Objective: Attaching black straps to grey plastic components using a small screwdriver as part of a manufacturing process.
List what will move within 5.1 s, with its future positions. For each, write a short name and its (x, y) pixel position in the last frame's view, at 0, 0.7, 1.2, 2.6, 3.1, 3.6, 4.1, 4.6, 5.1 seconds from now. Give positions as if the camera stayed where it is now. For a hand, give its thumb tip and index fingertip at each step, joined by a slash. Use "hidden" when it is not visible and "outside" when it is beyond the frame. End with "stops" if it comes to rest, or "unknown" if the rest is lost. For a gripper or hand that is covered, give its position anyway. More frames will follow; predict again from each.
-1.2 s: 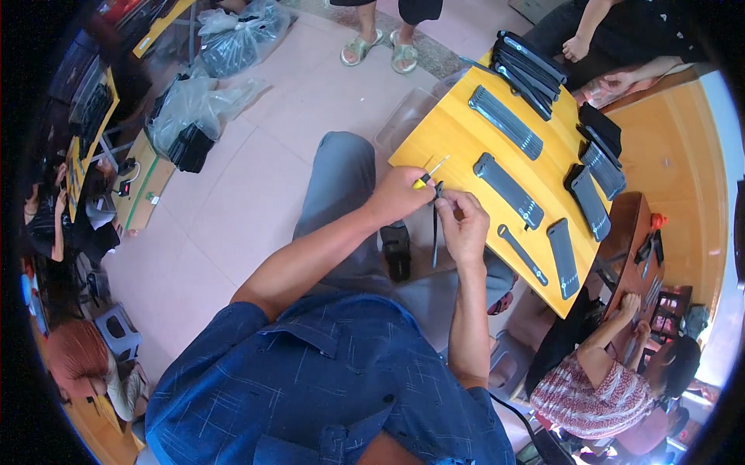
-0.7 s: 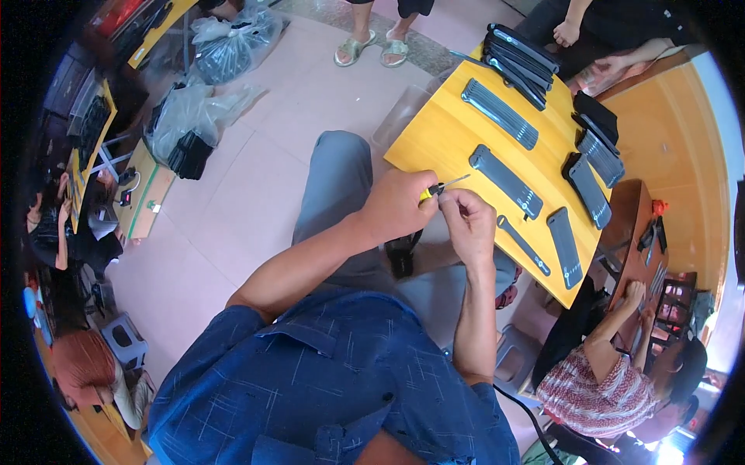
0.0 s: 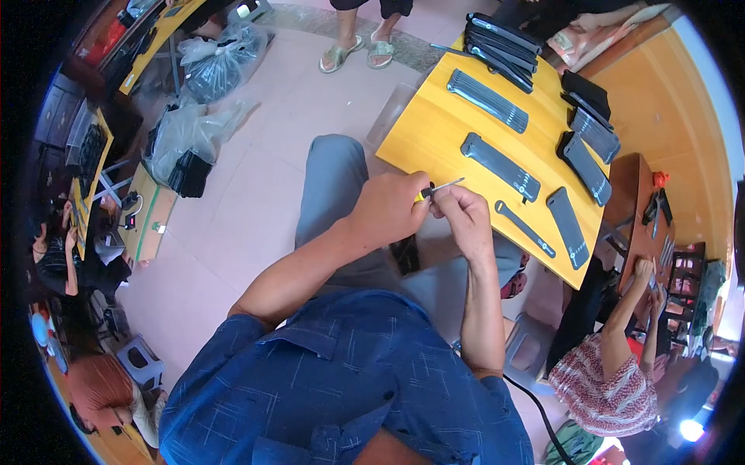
small yellow-handled screwdriver: (430, 192) (429, 193) (422, 190) (411, 192) (408, 192) (411, 206) (422, 200) (417, 207) (290, 113)
dark strap with white logo: (410, 242) (409, 242) (409, 241) (417, 250) (423, 250) (434, 254) (436, 266) (431, 271) (355, 135)
black strap: (410, 242) (410, 242) (411, 241) (421, 250) (427, 251) (440, 255) (441, 267) (437, 272) (538, 219)
left hand: (425, 200)/(419, 192) (423, 202)/(417, 195) (417, 198)/(416, 191) (422, 203)/(410, 202) (427, 200)/(411, 208) (436, 208)/(418, 217) (446, 205)/(430, 217) (441, 210)/(423, 228) (308, 101)/(312, 124)
right hand: (435, 194)/(429, 202) (433, 196)/(428, 205) (428, 200)/(428, 201) (427, 209)/(431, 208) (431, 205)/(430, 206) (437, 213)/(438, 224) (441, 214)/(437, 217) (438, 219)/(432, 231) (569, 229)/(554, 236)

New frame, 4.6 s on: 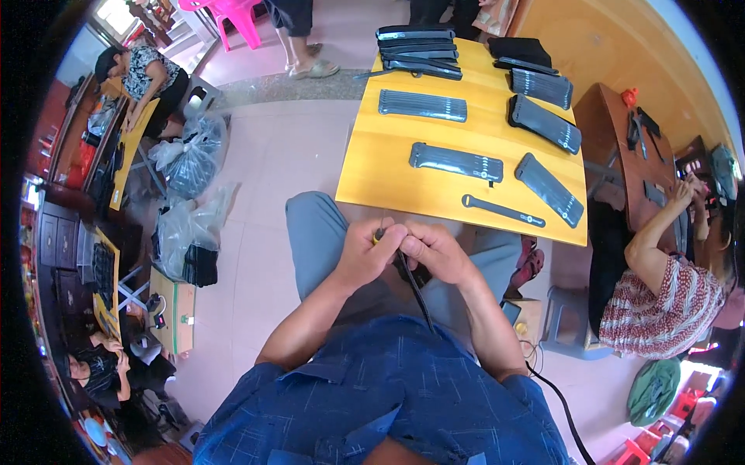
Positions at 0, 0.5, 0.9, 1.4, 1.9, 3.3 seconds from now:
small yellow-handled screwdriver: (380, 234) (245, 195) (223, 221) (235, 221) (246, 222) (330, 190)
dark strap with white logo: (413, 286) (305, 192) (289, 215) (303, 225) (312, 231) (389, 227)
black strap: (414, 286) (506, 197) (528, 141) (518, 116) (496, 121) (424, 137)
left hand: (401, 228)/(393, 250) (255, 179)/(266, 197) (216, 203)/(232, 217) (239, 204)/(253, 216) (252, 207)/(263, 220) (351, 179)/(357, 191)
right hand: (401, 238)/(404, 250) (541, 192)/(528, 206) (579, 132)/(573, 145) (540, 85)/(544, 101) (501, 86)/(509, 93) (414, 346)/(425, 309)

